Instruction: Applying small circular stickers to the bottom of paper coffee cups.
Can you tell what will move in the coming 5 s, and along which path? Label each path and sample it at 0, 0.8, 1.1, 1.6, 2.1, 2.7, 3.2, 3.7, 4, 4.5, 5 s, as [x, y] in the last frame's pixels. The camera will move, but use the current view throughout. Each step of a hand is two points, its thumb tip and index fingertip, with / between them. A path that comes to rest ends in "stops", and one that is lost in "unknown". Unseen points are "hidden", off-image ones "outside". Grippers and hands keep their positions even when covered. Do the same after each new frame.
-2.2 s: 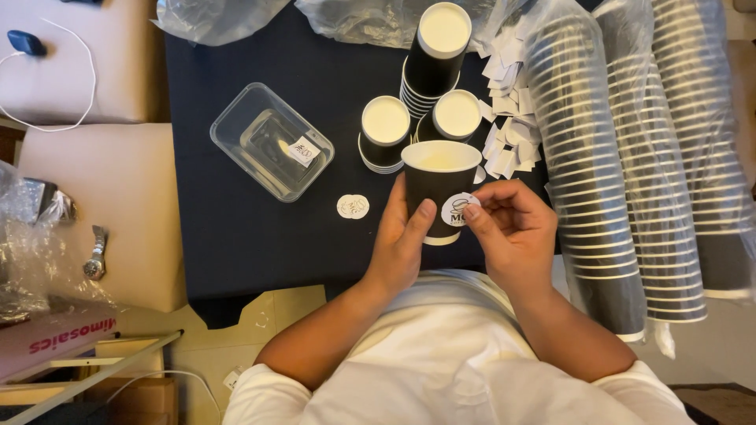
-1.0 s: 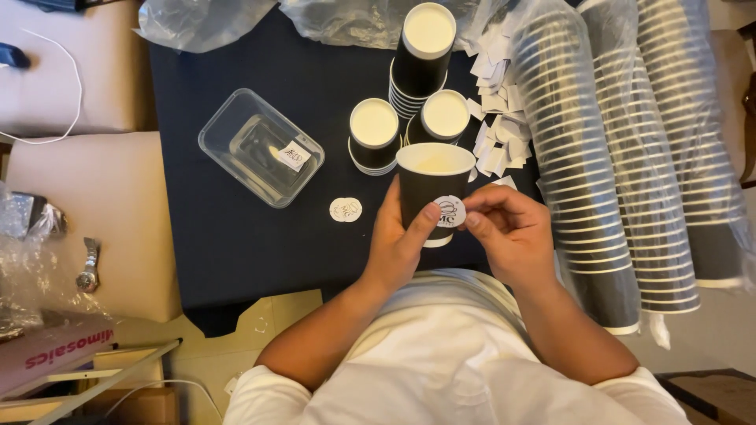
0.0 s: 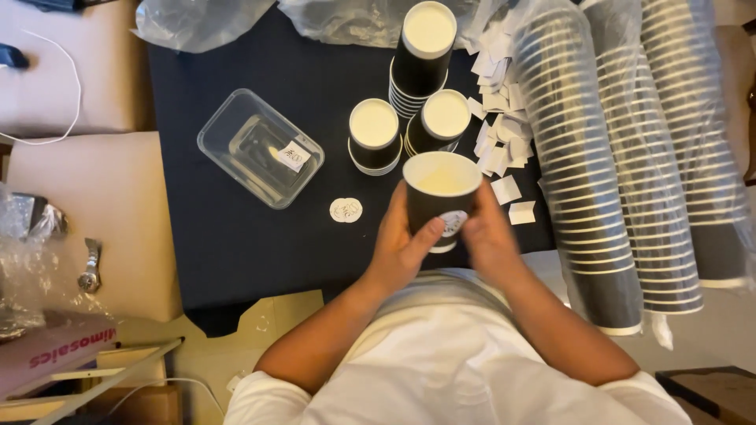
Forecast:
black paper cup: [441, 198] [441, 179] [532, 114] [437, 125] stops
round white logo sticker: [452, 223] [426, 208] hidden hidden hidden hidden hidden hidden hidden hidden hidden
round white logo sticker: [348, 210] [348, 210] [353, 209] [367, 208] [406, 208] [413, 197] [418, 203] [422, 203] stops
left hand: [437, 217]/[424, 168] [368, 215]/[354, 186] [356, 215]/[359, 187] [377, 212]/[371, 186] [417, 218]/[409, 192] [412, 212]/[413, 202] [419, 211]/[421, 202] [423, 212]/[425, 202] stops
right hand: [477, 215]/[457, 166] [435, 220]/[468, 165] [539, 156]/[600, 97] [429, 155]/[450, 77] [419, 206]/[418, 192] [418, 208]/[445, 194] [432, 208]/[470, 186] [437, 209]/[475, 187] stops

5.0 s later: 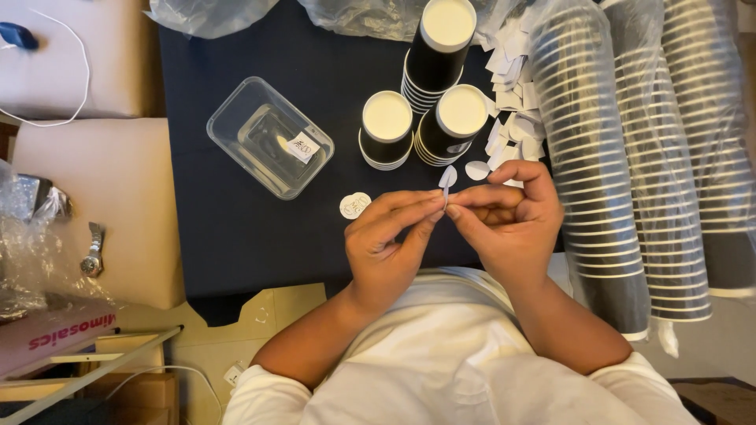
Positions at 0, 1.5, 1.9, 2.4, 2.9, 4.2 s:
left hand: [441, 209]/[443, 201] [438, 206]/[444, 196] [438, 209]/[444, 197] [444, 211]/[448, 199] [442, 211]/[444, 203] [429, 200]/[420, 183]
right hand: [451, 208]/[494, 181] [446, 209]/[495, 164] [448, 207]/[494, 163] [450, 207]/[499, 164] [448, 212]/[484, 167] [443, 212]/[473, 149]

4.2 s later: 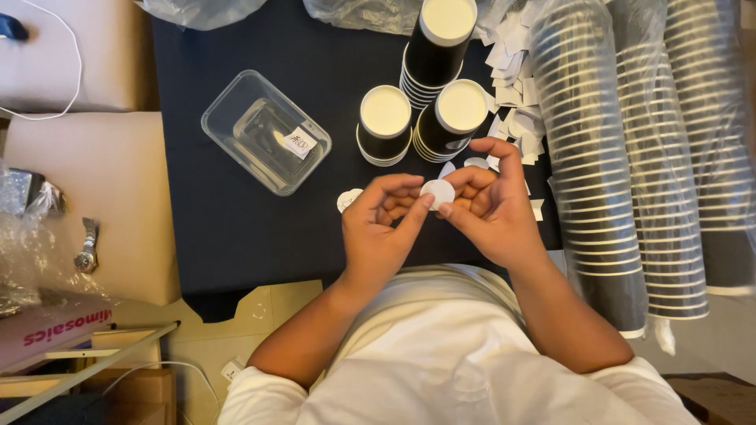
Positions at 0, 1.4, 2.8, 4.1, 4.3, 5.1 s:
round white logo sticker: [437, 195] [434, 186] [442, 177] [458, 264] [464, 270] [486, 236]
black paper cup: [384, 120] [384, 120] [392, 134] [448, 212] [454, 215] [503, 176]
short stack of black paper cups: [383, 150] [383, 150] [390, 158] [420, 238] [424, 242] [413, 168]
left hand: [428, 197]/[419, 179] [419, 184]/[422, 184] [412, 164]/[372, 117] [447, 275]/[408, 186] [451, 280]/[409, 191] [425, 198]/[388, 149]
right hand: [442, 209]/[473, 144] [432, 193]/[462, 156] [451, 169]/[447, 169] [454, 254]/[469, 258] [462, 260]/[470, 231] [474, 228]/[485, 234]

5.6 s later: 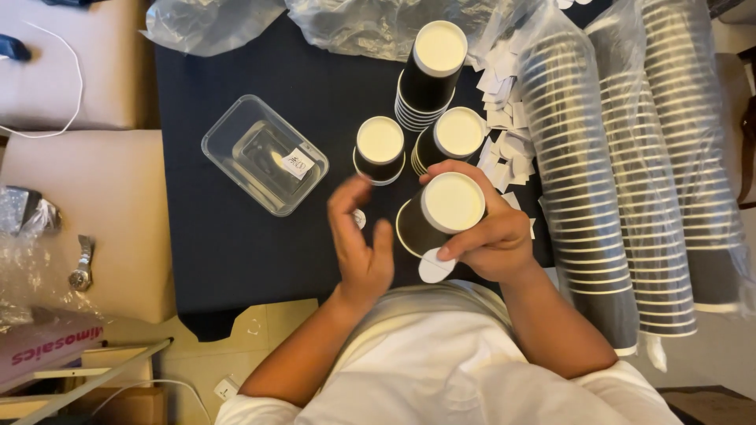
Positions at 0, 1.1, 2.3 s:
round white logo sticker: [436, 266] [444, 261] [445, 212]
black paper cup: [442, 214] [401, 208] [419, 200]
left hand: [384, 224]/[363, 183] [408, 229]/[383, 175] [434, 233]/[405, 162]
right hand: [445, 258]/[443, 257] [447, 258]/[442, 250] [454, 207]/[459, 208]

